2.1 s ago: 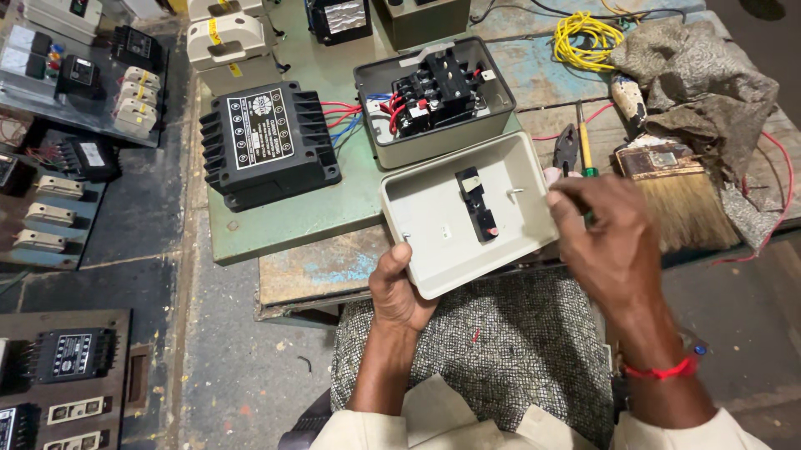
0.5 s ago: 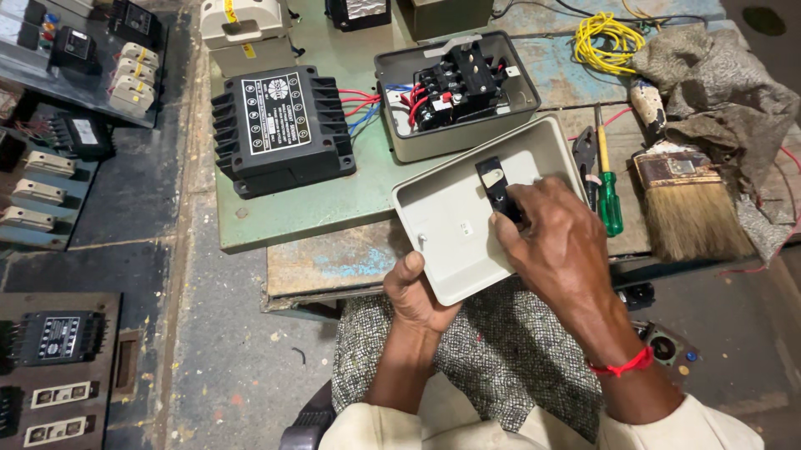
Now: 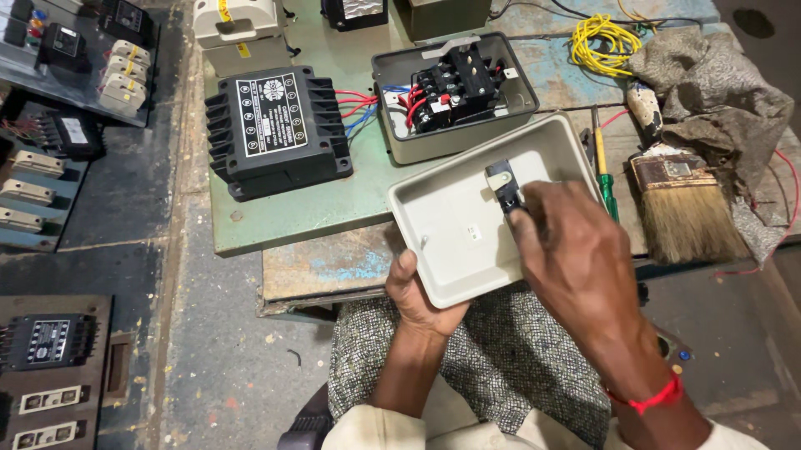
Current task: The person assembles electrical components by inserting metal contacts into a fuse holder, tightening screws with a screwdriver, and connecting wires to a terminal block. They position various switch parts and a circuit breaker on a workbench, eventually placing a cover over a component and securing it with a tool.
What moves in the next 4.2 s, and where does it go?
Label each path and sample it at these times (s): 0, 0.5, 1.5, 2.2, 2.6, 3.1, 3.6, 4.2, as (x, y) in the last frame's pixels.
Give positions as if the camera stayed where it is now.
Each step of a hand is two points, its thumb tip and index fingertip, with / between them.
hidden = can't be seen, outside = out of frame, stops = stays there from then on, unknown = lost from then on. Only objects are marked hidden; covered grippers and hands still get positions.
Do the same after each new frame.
beige rectangular switch box cover: (491, 209) (499, 199) (494, 198) (495, 192) (471, 189) (472, 197) (475, 196) (481, 197)
green-handled screwdriver with yellow shaft: (603, 172) (606, 166) (656, 124) (681, 147) (625, 174) (620, 179) stops
left hand: (410, 259)/(445, 210) (408, 247)/(446, 199) (418, 248)/(451, 202) (420, 245)/(454, 201) (403, 247)/(424, 198) (412, 252)/(439, 209) (421, 256)/(419, 196) (418, 243)/(437, 203)
right hand: (523, 215)/(529, 196) (611, 200)/(632, 192) (596, 156)/(635, 139) (623, 141)/(669, 126) (616, 189)/(640, 175) (531, 235)/(531, 226) (469, 244)/(484, 246) (611, 217)/(616, 207)

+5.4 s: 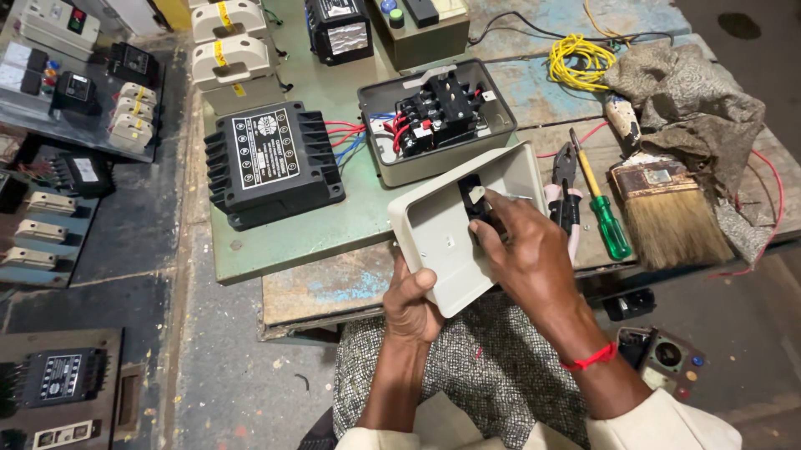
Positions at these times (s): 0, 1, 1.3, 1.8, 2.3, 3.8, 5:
beige rectangular switch box cover: (463, 225) (464, 227) (464, 224) (465, 229) (466, 228) (463, 234) (467, 241)
right hand: (474, 227)/(488, 191) (475, 224)/(489, 190) (477, 221)/(488, 190) (479, 221)/(495, 182) (480, 233)/(493, 186) (479, 240)/(488, 218) (477, 220)/(497, 201)

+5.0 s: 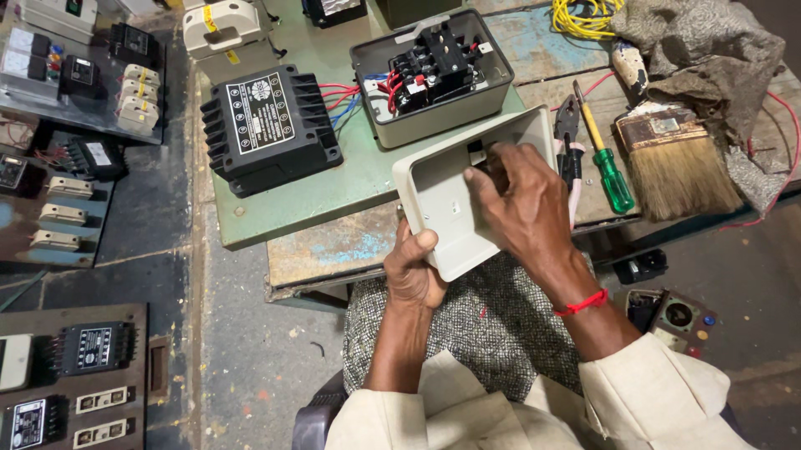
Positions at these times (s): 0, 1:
right hand: (475, 171)/(496, 151) (504, 158)/(511, 150)

